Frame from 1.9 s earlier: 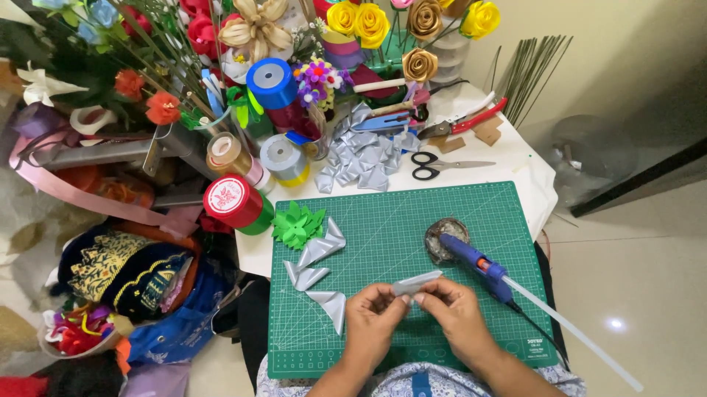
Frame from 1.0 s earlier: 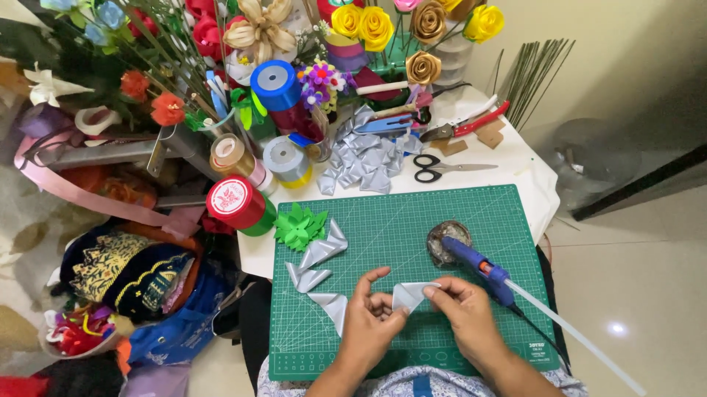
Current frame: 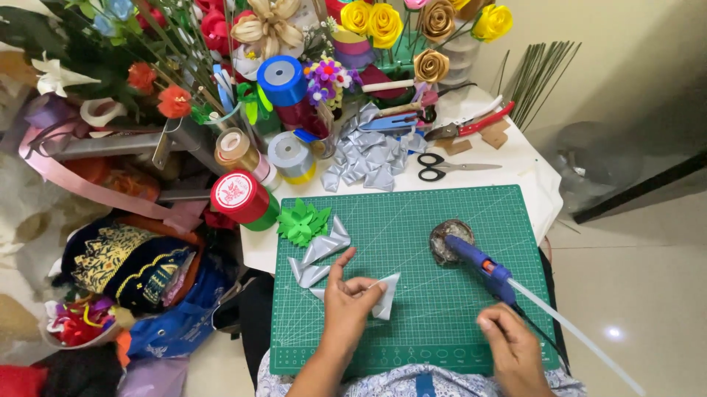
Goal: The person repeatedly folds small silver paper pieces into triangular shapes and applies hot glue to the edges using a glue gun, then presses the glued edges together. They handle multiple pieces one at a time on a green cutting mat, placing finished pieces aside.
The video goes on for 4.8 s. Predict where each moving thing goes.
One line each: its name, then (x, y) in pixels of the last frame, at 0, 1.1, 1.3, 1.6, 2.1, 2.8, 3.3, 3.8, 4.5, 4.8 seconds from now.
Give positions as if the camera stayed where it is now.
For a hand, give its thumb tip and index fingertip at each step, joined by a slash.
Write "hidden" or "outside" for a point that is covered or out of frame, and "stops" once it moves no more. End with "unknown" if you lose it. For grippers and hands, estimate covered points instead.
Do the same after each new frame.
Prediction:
blue hot glue gun: (482, 264) (457, 321) (454, 320) (454, 319) (453, 318) (487, 256) stops
folded silver ribbon piece: (386, 297) (386, 293) (389, 294) (390, 294) (391, 294) (389, 293) (388, 295) (404, 310) stops
left hand: (383, 284)/(352, 250) (383, 281)/(354, 250) (387, 283)/(358, 251) (387, 283)/(359, 251) (388, 283)/(359, 252) (386, 283)/(359, 252) (385, 285)/(359, 253) (402, 293)/(378, 260) stops
right hand: (484, 319)/(479, 330) (453, 336)/(453, 324) (451, 332)/(451, 325) (452, 330)/(455, 329) (450, 331)/(456, 329) (483, 270)/(492, 263) (502, 298)/(529, 296) (418, 297)/(411, 281) (415, 306)/(410, 295) (419, 307)/(409, 296)

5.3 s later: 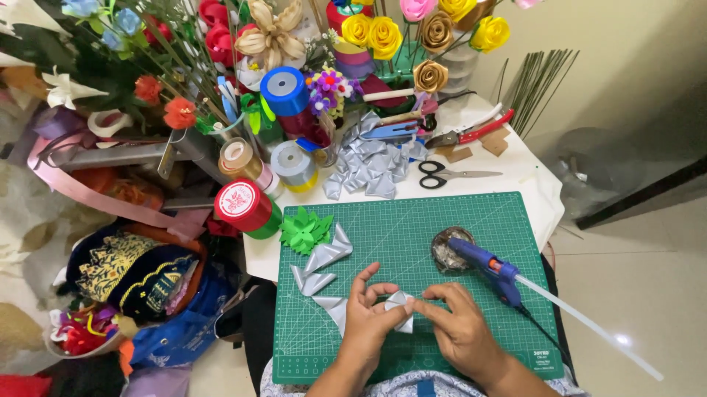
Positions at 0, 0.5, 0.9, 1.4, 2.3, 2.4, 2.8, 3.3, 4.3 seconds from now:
folded silver ribbon piece: (401, 309) (398, 310) (404, 313) (415, 300) (407, 308) (408, 310) (418, 300) (420, 304) hidden
left hand: (410, 304)/(379, 266) (407, 311)/(377, 266) (416, 319)/(387, 264) (421, 313)/(397, 272) (414, 315)/(396, 269) (416, 318)/(397, 270) (410, 317)/(381, 264) (413, 316)/(384, 264) (363, 146)/(367, 142)
right hand: (434, 310)/(412, 299) (433, 312)/(409, 302) (419, 314)/(420, 314) (431, 301)/(427, 303) (421, 312)/(425, 320) (421, 315)/(424, 321) (431, 308)/(432, 313) (425, 311)/(425, 316) (449, 303)/(447, 321)

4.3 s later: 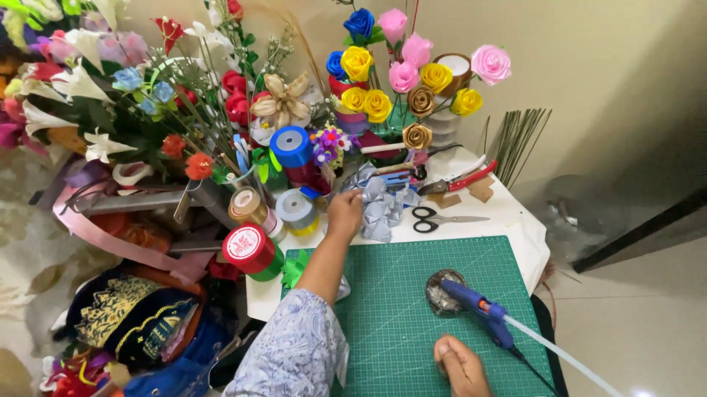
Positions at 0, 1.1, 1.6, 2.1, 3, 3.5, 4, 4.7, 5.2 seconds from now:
blue hot glue gun: (475, 303) (475, 303) (478, 303) (471, 349) (460, 356) (461, 356) (460, 355) (474, 348) (473, 347)
folded silver ribbon piece: hidden (334, 292) (400, 317) (395, 302) (397, 307) (398, 307) (399, 308) (405, 314) (405, 315)
left hand: (358, 195)/(362, 191) (325, 300)/(316, 282) (396, 325)/(387, 312) (392, 313)/(386, 303) (398, 319)/(389, 309) (400, 319)/(391, 310) (400, 318)/(392, 310) (404, 324)/(398, 314) (405, 324)/(398, 315)
right hand: (442, 346)/(440, 364) (437, 358)/(434, 367) (484, 331)/(498, 311) (471, 371)/(470, 351) (460, 372)/(460, 359) (460, 370)/(460, 360) (461, 371)/(462, 365) (472, 363)/(472, 354) (472, 363)/(473, 356)

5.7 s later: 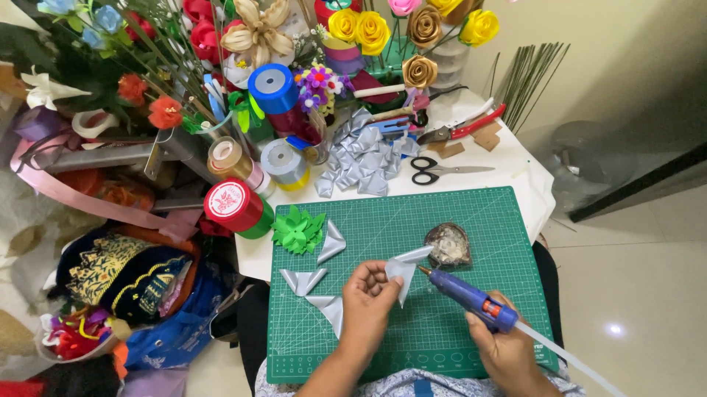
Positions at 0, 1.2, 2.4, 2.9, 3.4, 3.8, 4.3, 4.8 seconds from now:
blue hot glue gun: (472, 300) (476, 263) stops
folded silver ribbon piece: (402, 269) (407, 270) (410, 270) (417, 274) (409, 278) (419, 288) (416, 293) (407, 313)
left hand: (400, 280)/(392, 269) (405, 280)/(394, 271) (411, 287)/(392, 264) (421, 294)/(398, 264) (405, 295)/(385, 263) (415, 305)/(400, 269) (417, 316)/(392, 259) (409, 296)/(387, 257)
right hand: (470, 317)/(477, 303) (430, 315)/(421, 304) (419, 288)/(429, 293) (423, 290)/(426, 294) (438, 282)/(438, 259) (439, 278)/(441, 263) (436, 285)/(438, 268) (420, 295)/(425, 278)

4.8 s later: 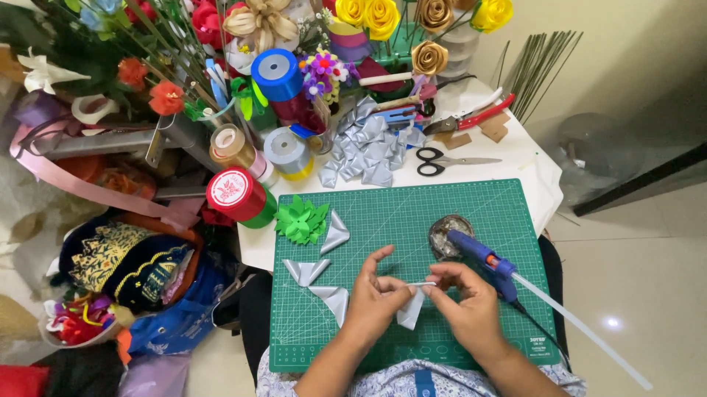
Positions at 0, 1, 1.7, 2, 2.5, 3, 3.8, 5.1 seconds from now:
folded silver ribbon piece: (411, 304) (410, 304) (405, 298) (407, 301) (407, 297) (406, 297) (403, 287) hidden
left hand: (413, 288)/(392, 249) (413, 285)/(388, 243) (400, 278)/(376, 246) (406, 280)/(381, 248) (413, 281)/(378, 241) (415, 287)/(384, 244) (414, 295)/(390, 245) (371, 137)/(368, 115)
right hand: (425, 287)/(431, 269) (423, 288)/(423, 287) (426, 295)/(411, 281) (434, 291)/(416, 284) (418, 292)/(418, 296) (420, 292)/(418, 297) (421, 288)/(422, 292) (420, 303)/(432, 317)

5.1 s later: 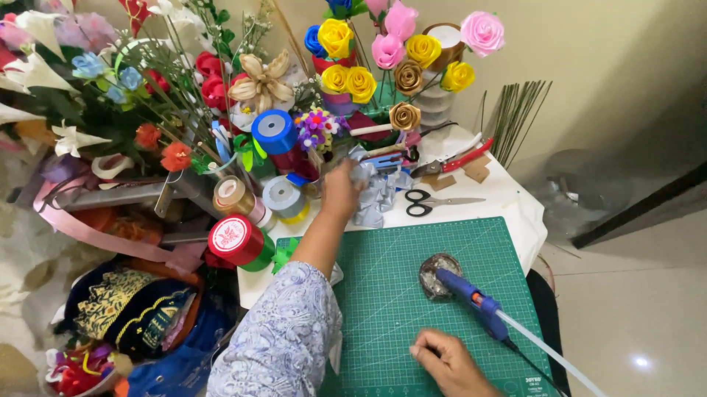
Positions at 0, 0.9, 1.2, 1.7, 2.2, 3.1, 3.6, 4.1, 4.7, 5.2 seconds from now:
blue hot glue gun: (470, 294) (470, 294) (470, 294) (470, 294) (470, 294) (453, 355) (453, 355) (453, 353) (457, 351) (451, 346)
folded silver ribbon piece: hidden (342, 270) (401, 306) (398, 346) (377, 326) (375, 319) (376, 321) (378, 322) (373, 319) (381, 326)
left hand: (360, 184)/(356, 165) (340, 289)/(332, 262) (402, 336)/(391, 298) (395, 343)/(383, 300) (377, 327)/(371, 321) (375, 319)/(371, 315) (377, 321)/(373, 316) (378, 320)/(374, 317) (373, 318)/(369, 311) (383, 326)/(383, 315)
right hand: (411, 346)/(422, 361) (414, 333)/(433, 359) (396, 327)/(395, 303) (403, 365)/(409, 312) (485, 328)/(509, 300) (452, 370)/(452, 353) (451, 374)/(456, 351) (451, 372)/(455, 358) (455, 368)/(459, 350) (452, 365)/(456, 351)

